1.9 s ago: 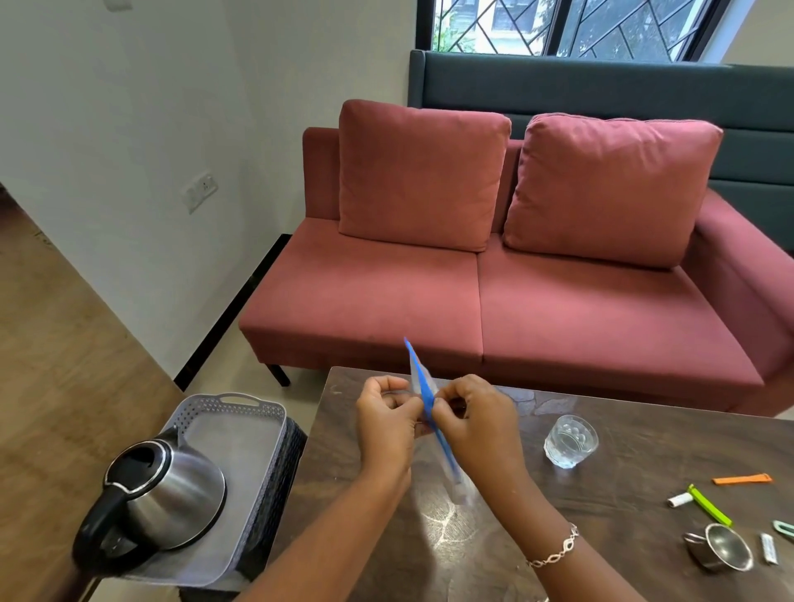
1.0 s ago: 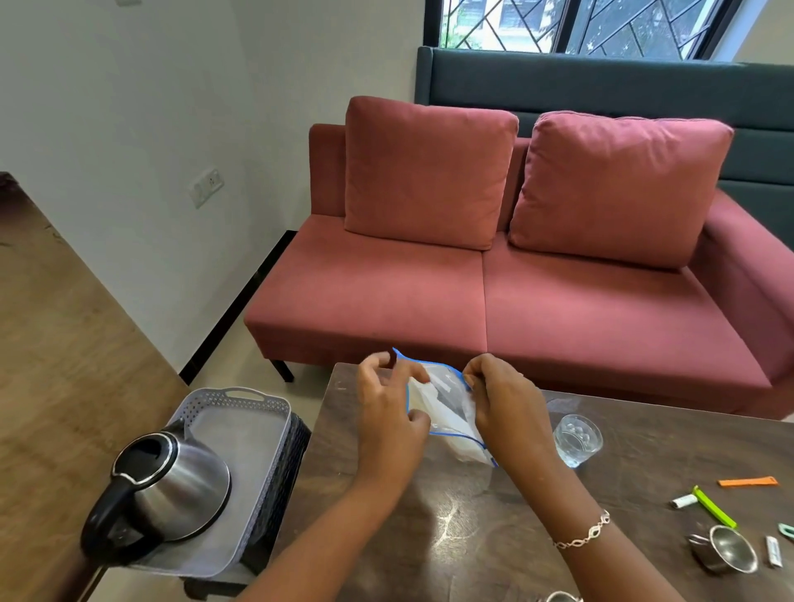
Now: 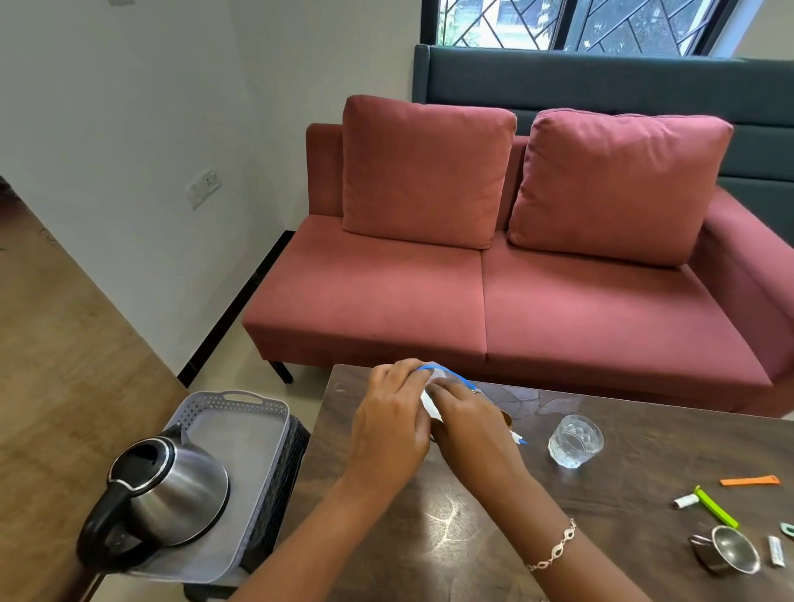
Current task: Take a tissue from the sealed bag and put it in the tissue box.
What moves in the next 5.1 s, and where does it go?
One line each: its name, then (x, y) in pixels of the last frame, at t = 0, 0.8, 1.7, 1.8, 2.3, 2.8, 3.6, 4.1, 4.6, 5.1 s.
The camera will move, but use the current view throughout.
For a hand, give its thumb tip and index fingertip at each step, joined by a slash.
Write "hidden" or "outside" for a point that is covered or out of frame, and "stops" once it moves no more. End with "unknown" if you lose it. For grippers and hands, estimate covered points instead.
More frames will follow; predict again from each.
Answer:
clear zip bag with blue seal: (437, 395) (418, 403) (402, 423) (395, 429) (399, 432) (406, 514) (394, 575) (390, 554) stops
white tissue: hidden (412, 393) (503, 319) (525, 315) (504, 381) (448, 482) (461, 489) (447, 463) (473, 436) (477, 399)
left hand: (415, 404)/(435, 371) (383, 415)/(416, 378) (376, 388)/(387, 387) (375, 389)/(382, 389) (377, 395)/(383, 396) (368, 486)/(374, 483) (349, 512)/(357, 513) (380, 492)/(377, 460) (435, 442)/(438, 407) (460, 379)/(468, 366)
right hand: (437, 443)/(427, 413) (444, 438)/(435, 422) (561, 261)/(561, 258) (572, 259)/(578, 254) (506, 362)/(500, 350) (455, 487)/(446, 482) (432, 495)/(431, 491) (466, 456)/(452, 444) (480, 411)/(468, 405) (519, 421)/(494, 391)

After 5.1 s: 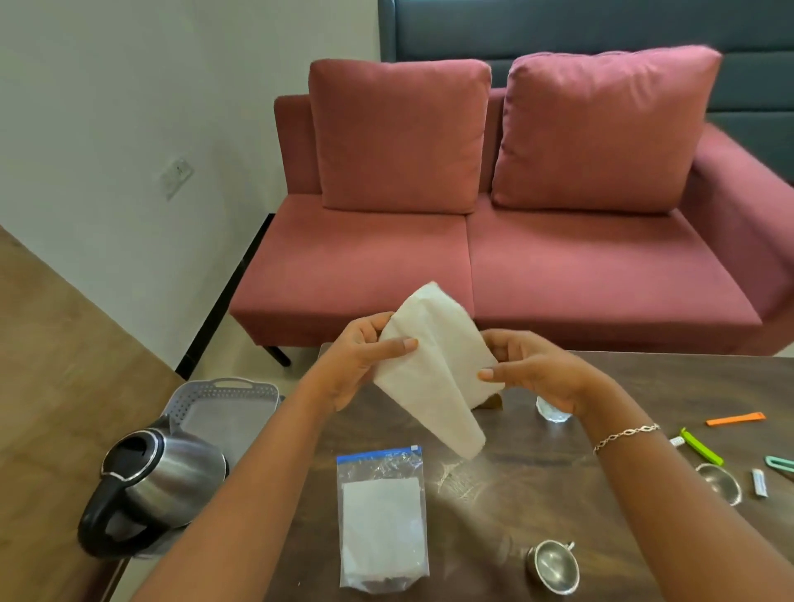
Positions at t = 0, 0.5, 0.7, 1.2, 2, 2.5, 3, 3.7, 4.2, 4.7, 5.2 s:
white tissue: (437, 364) (460, 370) (468, 370) (476, 364) (528, 373) (496, 352) (503, 357) (484, 362) (458, 386) (454, 384) (469, 380)
left hand: (416, 345)/(426, 331) (419, 352)/(412, 330) (425, 372)/(420, 341) (432, 357)/(428, 359) (545, 349)/(548, 338) (492, 325)/(496, 316) (493, 341)/(498, 331) (475, 401)/(447, 351) (464, 412)/(442, 368) (467, 415)/(449, 370) (485, 439)/(467, 389)
right hand: (478, 382)/(458, 354) (520, 355)/(525, 334) (531, 348)/(537, 335) (546, 345)/(551, 342) (539, 295)/(543, 294) (533, 361)/(526, 335) (542, 341)/(553, 335) (508, 345)/(504, 344) (477, 377)/(474, 373) (472, 376)/(472, 369) (505, 405)/(518, 369)

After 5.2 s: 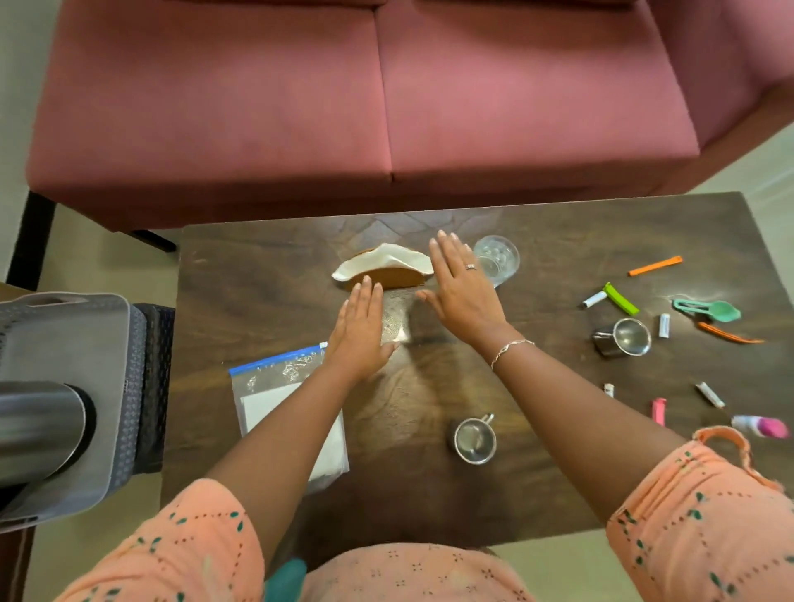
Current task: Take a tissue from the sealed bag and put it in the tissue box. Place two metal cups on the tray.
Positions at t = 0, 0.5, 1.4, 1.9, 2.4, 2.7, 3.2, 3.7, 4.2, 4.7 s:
small steel cup with handle: (474, 439) (474, 439) (474, 439) (474, 439) (474, 439) (474, 439) (471, 445) (491, 439) (416, 417) (119, 492)
small steel cup with handle: (625, 338) (625, 338) (625, 338) (625, 338) (640, 340) (639, 337) (624, 375) (622, 370) (546, 378) (287, 436)
left hand: (400, 336)/(376, 278) (463, 385)/(428, 323) (500, 416)/(465, 363) (476, 412)/(441, 374) (478, 414)/(464, 384) (490, 414)/(504, 402) (476, 415)/(465, 412) (459, 449)/(462, 463) (399, 452)/(415, 458) (129, 523)/(137, 544)
right hand: (423, 294)/(440, 246) (537, 356)/(561, 302) (621, 359)/(627, 361) (608, 326)/(606, 331) (611, 342)/(599, 338) (628, 359)/(623, 365) (622, 401)/(618, 411) (617, 397)/(614, 410) (530, 400)/(527, 420) (303, 448)/(291, 468)

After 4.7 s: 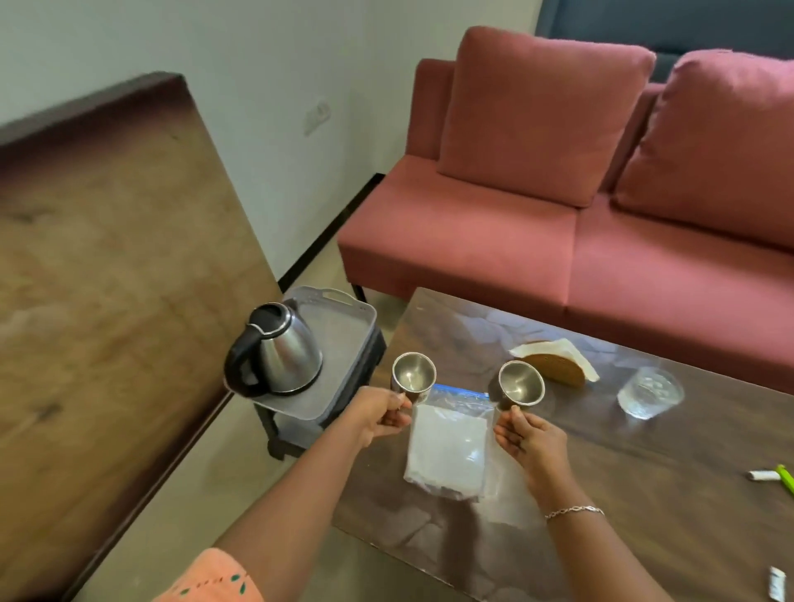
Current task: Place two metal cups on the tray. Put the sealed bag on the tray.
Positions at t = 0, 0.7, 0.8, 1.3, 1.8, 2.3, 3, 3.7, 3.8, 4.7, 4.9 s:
small steel cup with handle: (413, 375) (334, 343) (335, 337) (317, 282) (283, 268) (299, 293) (303, 305) stops
small steel cup with handle: (519, 385) (415, 339) (408, 334) (370, 298) (330, 283) (327, 306) (331, 313) stops
left hand: (401, 399)/(409, 407) (322, 367)/(329, 369) (323, 362)/(329, 363) (304, 297)/(307, 296) (272, 283)/(275, 281) (291, 306)/(294, 305) (295, 318)/(302, 317) (316, 280)/(315, 272) (338, 292)/(337, 280) (453, 387)/(445, 360) (452, 407)/(444, 375)
right hand: (511, 409)/(501, 415) (409, 358)/(402, 364) (403, 354)/(396, 360) (361, 316)/(353, 320) (322, 298)/(315, 299) (318, 321)/(314, 320) (322, 327)/(318, 324) (352, 317)/(361, 319) (364, 324)/(375, 324) (506, 413)/(516, 410) (499, 439)/(503, 442)

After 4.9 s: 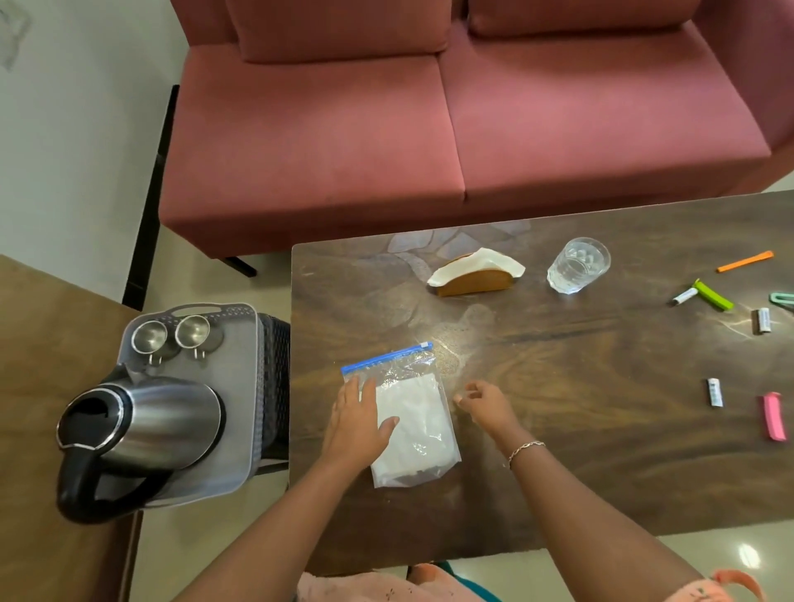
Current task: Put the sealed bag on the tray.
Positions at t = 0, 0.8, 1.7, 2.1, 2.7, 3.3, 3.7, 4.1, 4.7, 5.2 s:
clear zip bag with blue seal: (404, 417) (398, 400) (370, 325) (364, 302) (357, 339) (354, 333) (348, 315) (359, 317) (368, 292) (363, 293)
left hand: (394, 408)/(369, 368) (355, 423)/(331, 385) (324, 249)/(325, 246) (347, 260)/(352, 255) (363, 266)/(368, 255) (360, 267)/(360, 268) (327, 267)/(328, 274) (327, 275)/(317, 278) (265, 279)/(269, 290) (224, 265)/(232, 273)
right hand: (456, 403)/(461, 402) (437, 413)/(431, 409) (441, 344)/(430, 348) (366, 282)/(362, 240) (346, 263)/(347, 268) (383, 227)/(373, 240) (325, 272)/(324, 265) (337, 267)/(332, 259) (414, 209)/(410, 219) (424, 200)/(418, 214)

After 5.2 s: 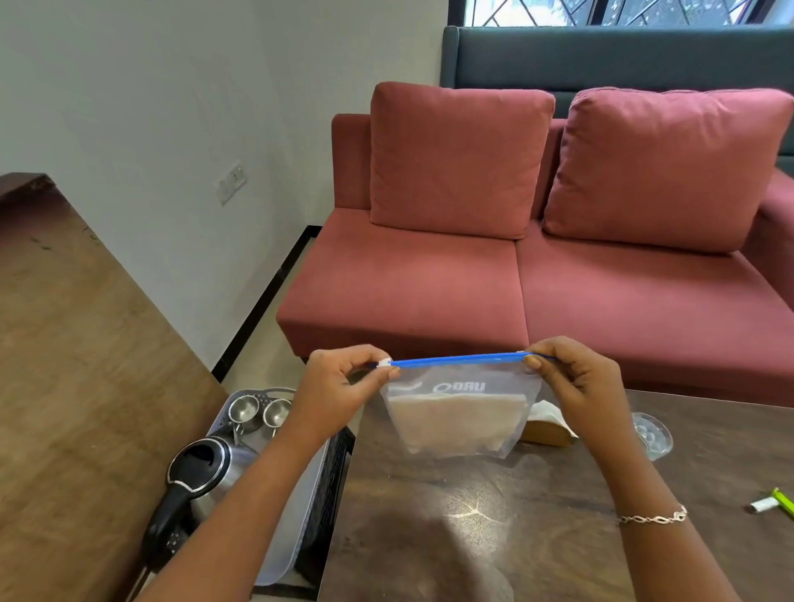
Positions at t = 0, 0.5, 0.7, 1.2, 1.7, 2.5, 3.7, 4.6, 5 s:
clear zip bag with blue seal: (459, 407) (441, 378) (444, 397) (451, 387) (434, 401) (284, 386) (234, 425) (245, 433) (248, 428)
left hand: (398, 364)/(396, 370) (404, 364)/(404, 350) (398, 357)/(383, 334) (401, 369)/(399, 335) (383, 367)/(388, 359) (245, 369)/(247, 366) (208, 423)/(226, 420) (236, 418)/(231, 435) (232, 410)/(235, 419)
right hand: (526, 352)/(520, 360) (509, 351)/(513, 310) (487, 365)/(520, 318) (497, 371)/(500, 344) (483, 372)/(494, 375) (341, 387)/(336, 380) (261, 428)/(260, 426) (247, 440)/(258, 431) (255, 418)/(274, 406)

